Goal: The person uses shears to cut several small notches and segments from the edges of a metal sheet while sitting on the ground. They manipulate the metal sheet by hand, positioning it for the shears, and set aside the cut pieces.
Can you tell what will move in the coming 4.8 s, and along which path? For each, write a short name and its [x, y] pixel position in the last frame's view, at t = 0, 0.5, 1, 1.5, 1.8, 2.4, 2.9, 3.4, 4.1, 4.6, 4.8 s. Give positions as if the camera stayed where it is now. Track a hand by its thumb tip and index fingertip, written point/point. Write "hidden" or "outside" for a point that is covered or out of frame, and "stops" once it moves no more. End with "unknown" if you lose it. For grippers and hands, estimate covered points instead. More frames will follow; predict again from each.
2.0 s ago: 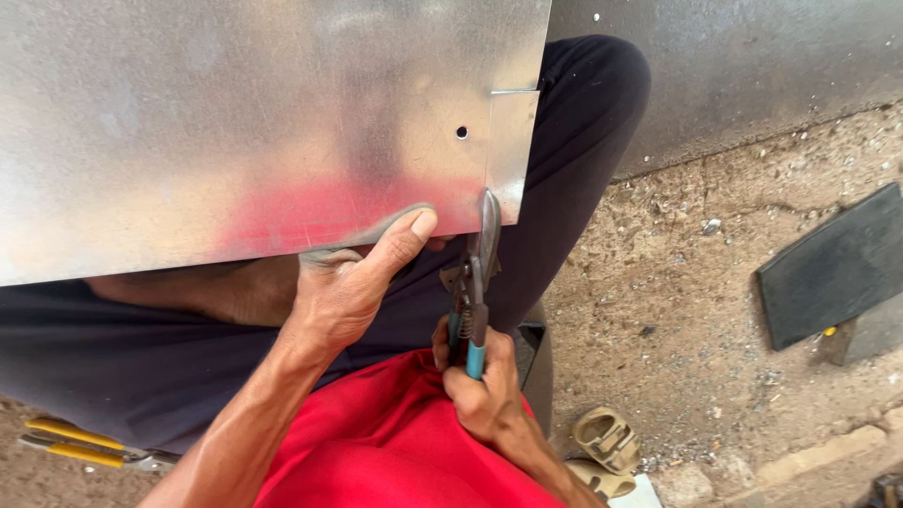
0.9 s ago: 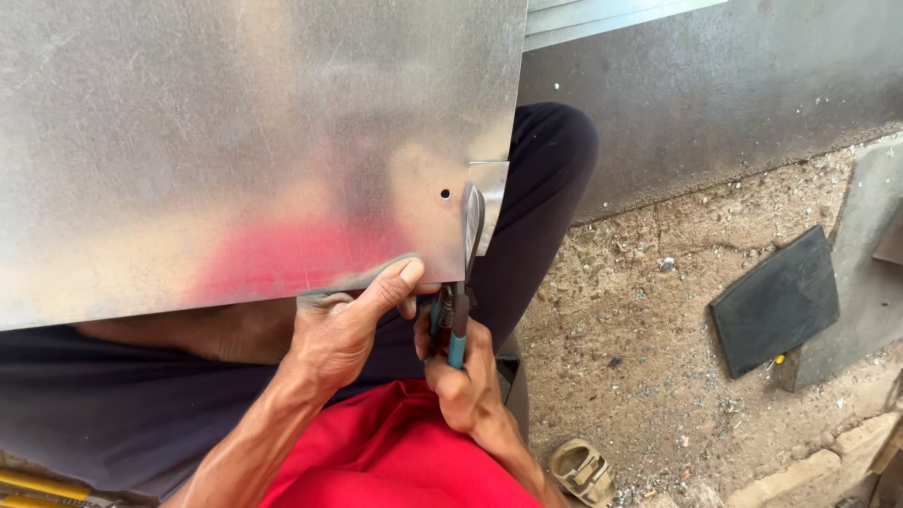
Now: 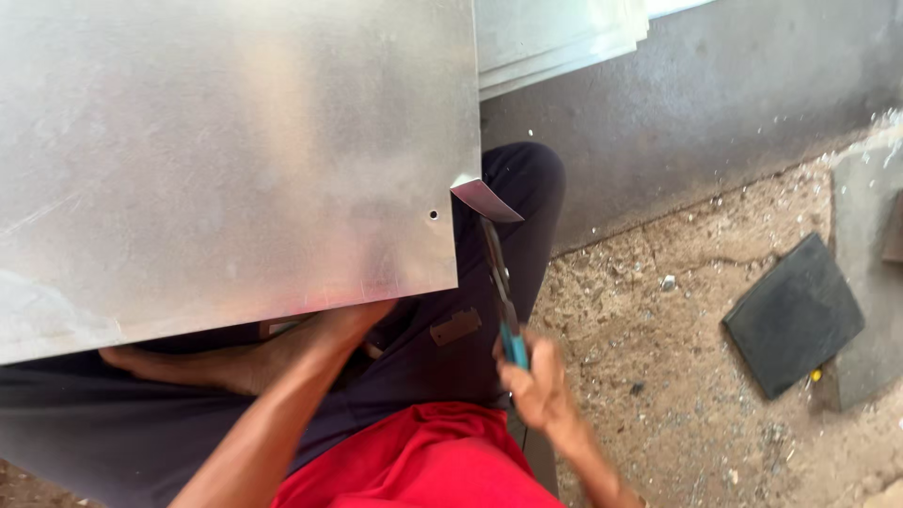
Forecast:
large metal sheet: [240, 162] [207, 146] [300, 126] [322, 123] [312, 131] [99, 264] [65, 278] [79, 267] [74, 278] [51, 275] [42, 274]
teal-handled shears: [502, 294] [533, 300] [481, 284] [487, 267] [487, 264] [420, 350] [322, 353] [296, 365] [343, 389] [377, 345] [378, 337]
narrow metal offcut strip: hidden hidden hidden hidden hidden hidden [160, 394] [194, 394] [189, 401] stops
left hand: [419, 263]/[413, 248] [391, 270]/[398, 256] [465, 217]/[474, 210] [474, 213]/[478, 205] [474, 205]/[483, 202] [179, 380]/[177, 366] [171, 406]/[142, 358] [197, 411]/[184, 356] [171, 397]/[201, 387] [178, 403]/[205, 388] [175, 400]/[208, 385]
right hand: [509, 369]/[504, 356] [513, 370]/[501, 359] [443, 377]/[418, 326] [450, 356]/[433, 326] [447, 356]/[432, 334] [469, 392]/[440, 360] [377, 402]/[360, 376] [352, 404]/[336, 391] [378, 423]/[376, 415] [417, 397]/[418, 392] [417, 391]/[419, 388]

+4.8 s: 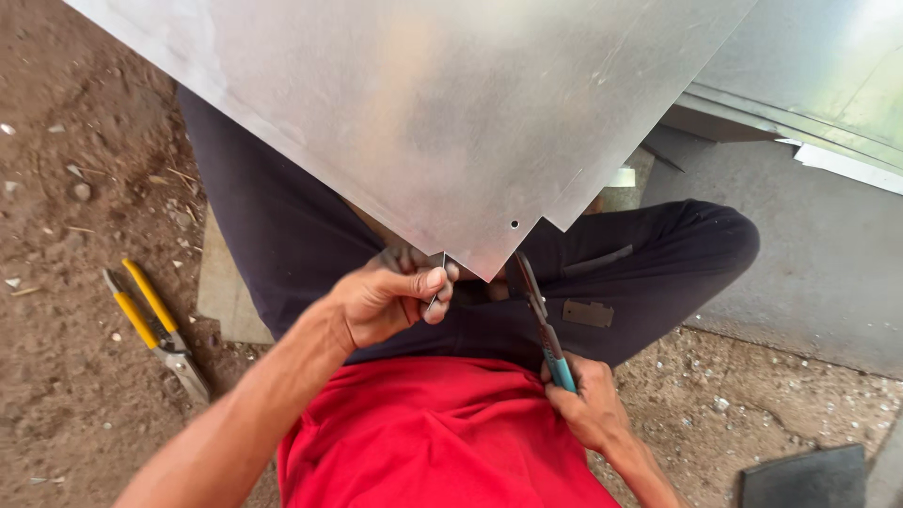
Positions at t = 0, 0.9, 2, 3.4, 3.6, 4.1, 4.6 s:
large metal sheet: [430, 99] [447, 72] [628, 103] [650, 122] [644, 117] [642, 112] [613, 118]
teal-handled shears: [542, 317] [602, 337] [628, 343] [675, 329] [676, 329] [673, 316] [640, 313]
narrow metal offcut strip: [439, 279] [493, 281] hidden hidden hidden hidden hidden
left hand: [446, 271]/[459, 273] [455, 255]/[460, 234] [638, 234]/[635, 238] [689, 245]/[688, 243] [694, 249]/[692, 241] [680, 244]/[675, 232] [660, 259]/[651, 240]
right hand: [554, 386]/[549, 382] [586, 401]/[576, 390] [609, 416]/[589, 368] [669, 413]/[648, 392] [688, 422]/[665, 383] [700, 398]/[691, 395] [574, 373]/[575, 316]

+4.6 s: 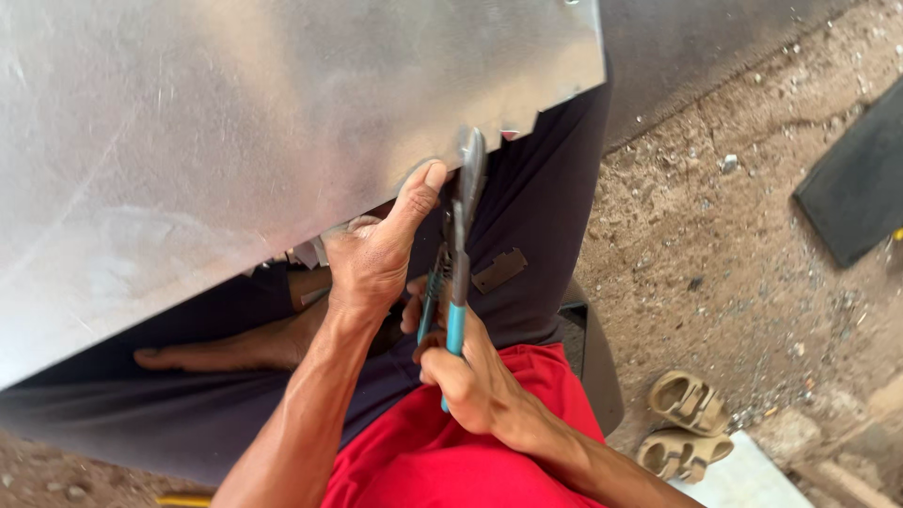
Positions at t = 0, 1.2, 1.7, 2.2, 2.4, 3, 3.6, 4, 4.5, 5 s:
large metal sheet: [254, 134] [196, 117] [197, 117] [197, 114] [194, 119] [200, 113] [196, 156] [212, 148] [230, 144] [208, 159]
teal-handled shears: [457, 247] [502, 259] [506, 255] [506, 253] [509, 253] [514, 244] [464, 266] [435, 216] [466, 193] [428, 209]
left hand: [430, 188]/[420, 172] [442, 153]/[446, 146] [499, 136]/[483, 133] [489, 143]/[490, 131] [487, 137]/[485, 112] [475, 169]/[442, 150] [275, 222]/[299, 210] [278, 218]/[306, 203] [310, 205]/[315, 191] [390, 150]/[391, 138]
right hand: [432, 360]/[413, 299] [517, 335]/[503, 328] [521, 330]/[504, 324] [521, 329]/[503, 322] [526, 329]/[508, 321] [531, 318]/[511, 312] [513, 321]/[492, 307] [509, 278]/[481, 250] [556, 246]/[529, 239] [414, 315]/[399, 291]

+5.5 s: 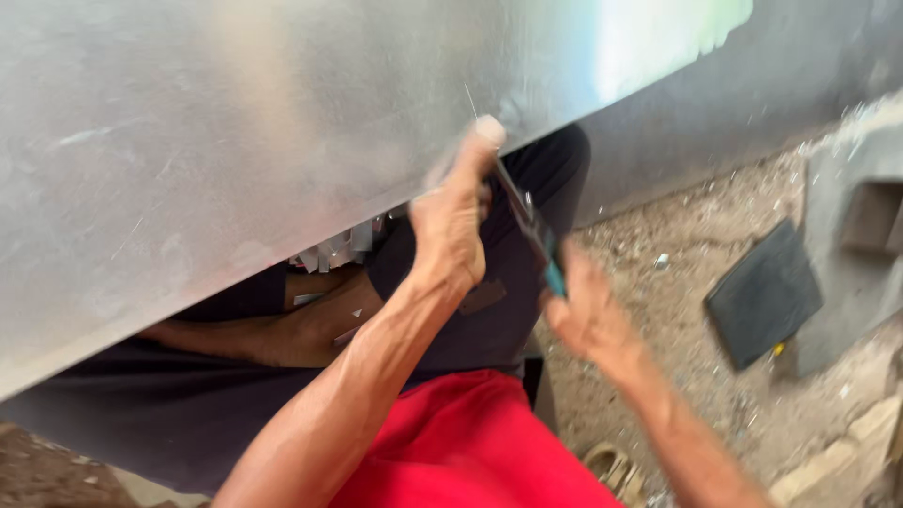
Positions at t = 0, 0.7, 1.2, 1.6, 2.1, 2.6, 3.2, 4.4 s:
large metal sheet: [296, 134] [233, 130] [33, 231] [15, 255] outside [26, 283] [142, 231] [140, 204]
teal-handled shears: [531, 222] [509, 235] [388, 293] [298, 353] [230, 340] [311, 287] [384, 261] [478, 341]
left hand: [483, 142]/[480, 146] outside [186, 273]/[193, 276] [71, 382]/[95, 350] [30, 413]/[56, 380] [156, 337]/[177, 317] [352, 247]/[346, 225] [419, 235]/[368, 186]
right hand: [555, 285]/[563, 264] [516, 303]/[505, 294] [433, 345]/[424, 345] [381, 397]/[345, 359] [322, 358]/[316, 349] [418, 318]/[405, 316] [388, 365]/[368, 343] [528, 389]/[535, 361]

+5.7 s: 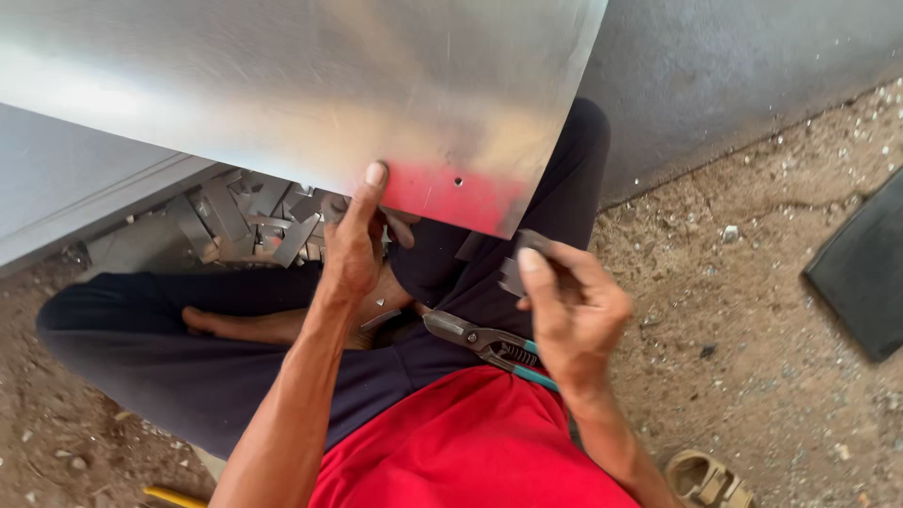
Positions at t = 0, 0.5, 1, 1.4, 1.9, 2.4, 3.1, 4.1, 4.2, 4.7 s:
large metal sheet: [339, 85] [345, 88] [340, 78] [331, 73] [315, 76] [314, 78] [300, 46] [396, 34] [421, 42] [433, 53]
teal-handled shears: [491, 347] [491, 347] [491, 347] [491, 347] [491, 347] [491, 347] [491, 347] [584, 353] [625, 311] [562, 272]
small dark notched marking gauge: [522, 261] [446, 206] [538, 241] [547, 216] [532, 127] [516, 171] [495, 227] [473, 278] stops
left hand: [381, 168]/[405, 191] [403, 151]/[414, 192] [390, 154]/[398, 205] [438, 164]/[442, 172] [435, 152]/[432, 140] [442, 163]/[437, 152] [446, 165]/[419, 144] [504, 159]/[502, 147] [527, 150]/[537, 160] [535, 151]/[553, 169]
right hand: [531, 256]/[534, 240] [437, 212]/[450, 211] [531, 233]/[537, 231] [563, 228]/[572, 218] [539, 133]/[541, 121] [549, 164]/[535, 146] [547, 216]/[523, 204] [556, 386]/[563, 359] [546, 364]/[539, 340] [522, 362]/[496, 297]

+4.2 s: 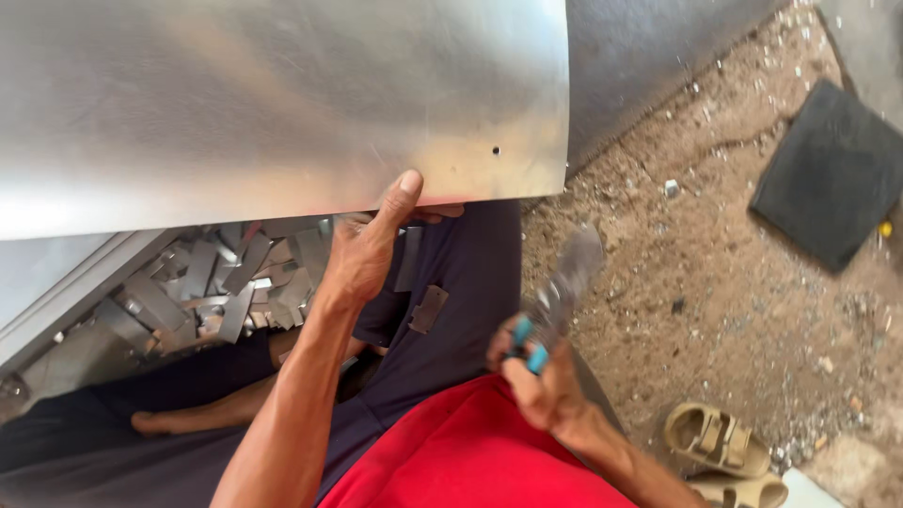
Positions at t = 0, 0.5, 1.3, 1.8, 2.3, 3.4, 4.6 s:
large metal sheet: [282, 106] [293, 114] [299, 123] [282, 138] [207, 152] [165, 124] [140, 83]
teal-handled shears: [553, 303] [478, 283] [474, 251] [524, 329] [367, 276] [330, 273] [317, 231]
rectangular metal offcut: hidden hidden hidden hidden [241, 263] [238, 262] [210, 265]
left hand: [414, 178]/[435, 181] [417, 178]/[448, 187] [424, 184]/[444, 182] [271, 222]/[274, 221] [281, 265]/[289, 256] [268, 264]/[288, 259] [228, 275]/[242, 272]
right hand: [507, 369]/[498, 346] [476, 375]/[443, 316] [465, 347]/[454, 337] [566, 379]/[559, 364] [480, 302]/[452, 266] [441, 297]/[434, 281] [438, 262]/[441, 256]

